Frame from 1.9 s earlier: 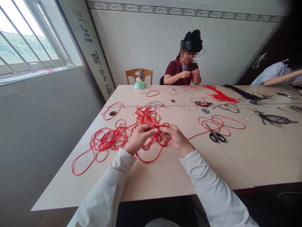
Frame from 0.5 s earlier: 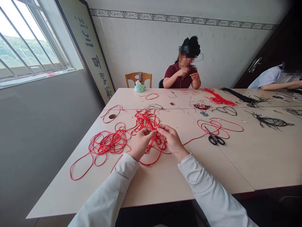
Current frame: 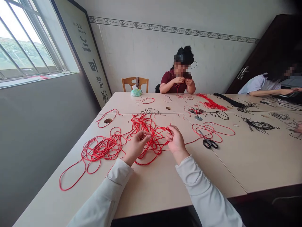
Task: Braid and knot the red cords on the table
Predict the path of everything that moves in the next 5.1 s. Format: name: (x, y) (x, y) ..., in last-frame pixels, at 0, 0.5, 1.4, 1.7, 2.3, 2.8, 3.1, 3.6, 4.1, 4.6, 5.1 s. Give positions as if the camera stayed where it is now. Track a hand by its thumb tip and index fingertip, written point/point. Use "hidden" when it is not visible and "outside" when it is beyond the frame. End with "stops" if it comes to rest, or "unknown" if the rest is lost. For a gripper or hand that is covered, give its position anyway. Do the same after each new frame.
braided red cord: (158, 141) (155, 145) (158, 142) (157, 142) (150, 146) (155, 145) (152, 144) (143, 144) (151, 146) (152, 148) (154, 149)
left hand: (152, 134)/(150, 136) (156, 138)/(157, 140) (160, 140)/(162, 134) (158, 139)/(162, 138) (151, 133)/(147, 136) (154, 137)/(153, 139) (150, 133)/(148, 136) (145, 130)/(145, 132) (155, 139)/(153, 143) (156, 144)/(153, 147) (153, 141)/(151, 142)
right hand: (169, 126)/(171, 128) (157, 131)/(159, 133) (165, 127)/(166, 131) (164, 127)/(165, 131) (153, 135)/(155, 138) (160, 129)/(161, 132) (159, 130)/(161, 131) (142, 148)/(143, 153) (155, 135)/(155, 138) (155, 138)/(159, 143) (156, 141)/(155, 140)

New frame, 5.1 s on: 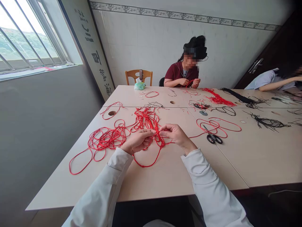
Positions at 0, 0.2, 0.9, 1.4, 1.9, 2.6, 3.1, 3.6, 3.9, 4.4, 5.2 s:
braided red cord: (158, 141) (157, 140) (156, 138) (154, 137) (153, 137) (150, 137) (154, 139) (154, 138) (154, 137) (158, 138) (159, 135)
left hand: (156, 133)/(154, 135) (157, 132)/(156, 133) (157, 132)/(155, 131) (150, 125)/(149, 125) (152, 126)/(151, 127) (148, 124)/(147, 126) (156, 129)/(155, 131) (154, 126)/(153, 131) (153, 126)/(155, 131) (159, 129)/(158, 137) (162, 132)/(164, 130)
right hand: (159, 133)/(159, 133) (158, 131)/(159, 130) (160, 130)/(160, 131) (162, 126)/(162, 129) (155, 129)/(156, 128) (154, 129)/(154, 133) (155, 130)/(155, 133) (157, 128)/(158, 132) (159, 126)/(158, 129) (162, 123)/(160, 127) (165, 122)/(162, 125)

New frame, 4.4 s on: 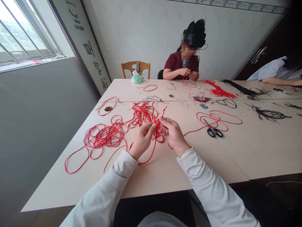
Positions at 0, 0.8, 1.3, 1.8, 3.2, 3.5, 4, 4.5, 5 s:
braided red cord: (157, 134) (157, 131) (158, 126) (159, 125) (156, 131) (158, 135) (156, 134) (156, 133) (154, 133)
left hand: (157, 124)/(156, 133) (161, 127)/(163, 126) (155, 128)/(157, 124) (156, 128)/(158, 125) (160, 128)/(157, 130) (159, 127)/(161, 131) (158, 125)/(161, 129) (156, 124)/(158, 128) (155, 124)/(154, 125)
right hand: (160, 118)/(159, 122) (163, 118)/(160, 120) (161, 122)/(161, 122) (162, 123)/(161, 123) (158, 121)/(162, 127) (162, 117)/(162, 126) (160, 121)/(160, 124) (157, 123)/(157, 122) (156, 125)/(156, 127)

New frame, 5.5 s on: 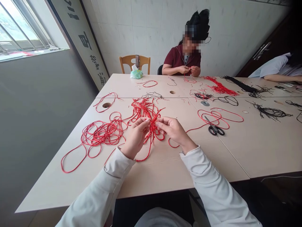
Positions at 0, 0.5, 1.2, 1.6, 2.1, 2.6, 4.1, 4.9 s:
braided red cord: (152, 131) (154, 132) stops
left hand: (152, 121)/(150, 121) (155, 124)/(155, 126) (155, 121)/(152, 123) (149, 117)/(154, 122) (157, 126)/(154, 126) (154, 123)/(151, 124) (154, 121)/(151, 126) (154, 122)/(152, 127)
right hand: (156, 122)/(156, 125) (158, 125)/(157, 127) (155, 122)/(157, 122) (158, 121)/(158, 121) (157, 125)/(157, 125) (156, 125)/(154, 125) (162, 117)/(164, 118) (156, 123)/(156, 124)

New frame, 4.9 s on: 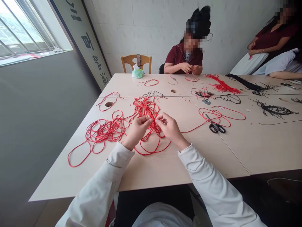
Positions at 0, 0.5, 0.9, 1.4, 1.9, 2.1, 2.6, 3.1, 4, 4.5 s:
left hand: (155, 120)/(153, 125) (156, 126)/(154, 128) (156, 123)/(157, 126) (156, 125)/(153, 126) (154, 118)/(153, 123) (152, 117)/(150, 121) (153, 117)/(151, 122) (157, 119)/(156, 121) (157, 121)/(155, 126) (159, 123)/(159, 128)
right hand: (157, 120)/(157, 122) (159, 117)/(159, 120) (159, 117)/(160, 119) (159, 117)/(159, 119) (157, 116)/(155, 119) (151, 123)/(151, 128) (154, 120)/(154, 123) (160, 116)/(160, 120) (155, 119)/(155, 123) (158, 116)/(157, 120)

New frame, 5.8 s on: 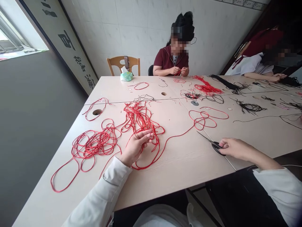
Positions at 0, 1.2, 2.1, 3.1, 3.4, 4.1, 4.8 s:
braided red cord: (153, 143) (150, 143) (150, 142) (152, 144) (151, 143) (147, 140) (138, 149)
black-handled scissors: hidden (160, 149) (160, 151) (177, 115) (172, 116) (174, 119) (174, 119)
left hand: (152, 136)/(153, 132) (155, 138)/(153, 140) (156, 140)/(154, 142) (148, 132)/(146, 134) (149, 134)/(150, 137) (145, 129)/(148, 130) (133, 123)/(134, 123)

